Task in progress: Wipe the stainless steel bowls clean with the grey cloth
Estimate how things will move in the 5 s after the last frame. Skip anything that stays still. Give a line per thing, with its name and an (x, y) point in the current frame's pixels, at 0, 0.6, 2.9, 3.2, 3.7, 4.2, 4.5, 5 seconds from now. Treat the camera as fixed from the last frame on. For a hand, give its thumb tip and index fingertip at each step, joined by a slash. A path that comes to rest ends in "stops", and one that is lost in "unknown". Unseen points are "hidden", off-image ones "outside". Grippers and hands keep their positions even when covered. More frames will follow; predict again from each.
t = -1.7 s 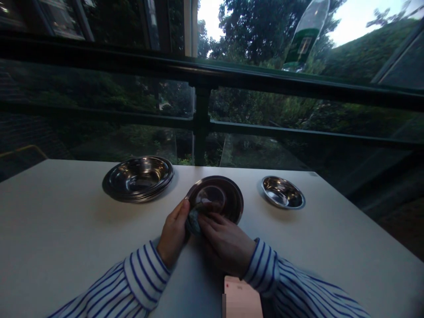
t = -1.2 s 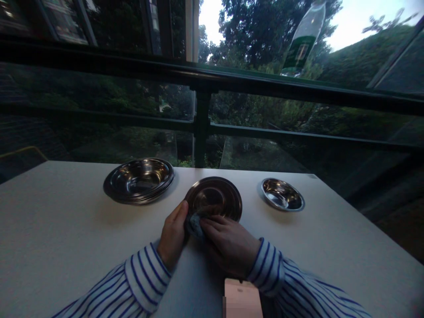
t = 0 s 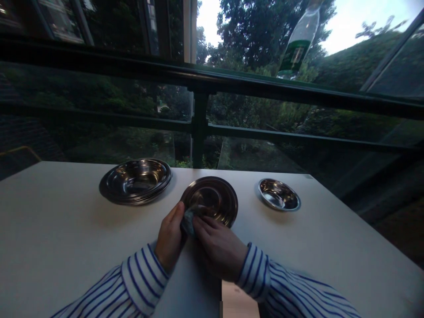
grey cloth: (189, 222) (203, 225) (190, 227) (190, 227) (192, 228) (204, 231) (192, 230) (204, 230)
left hand: (185, 202)/(193, 195) (185, 200)/(193, 196) (177, 198)/(193, 202) (176, 198)/(193, 202) (176, 200)/(192, 204) (179, 199)/(195, 207) (177, 199)/(193, 203) (177, 198)/(194, 209)
right hand: (202, 248)/(192, 220) (215, 242)/(202, 222) (203, 248)/(194, 233) (206, 248)/(195, 232) (209, 248)/(197, 233) (213, 245)/(210, 240) (206, 251)/(197, 235) (211, 246)/(207, 239)

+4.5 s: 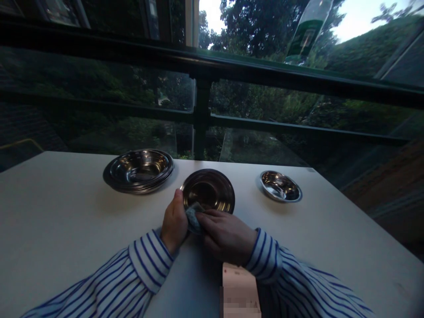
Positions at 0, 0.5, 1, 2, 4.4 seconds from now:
grey cloth: (193, 218) (205, 218) (202, 220) (196, 219) (191, 211)
right hand: (207, 237)/(198, 223) (212, 233)/(208, 227) (209, 236)/(208, 231) (206, 234)/(199, 223) (196, 229)/(186, 215)

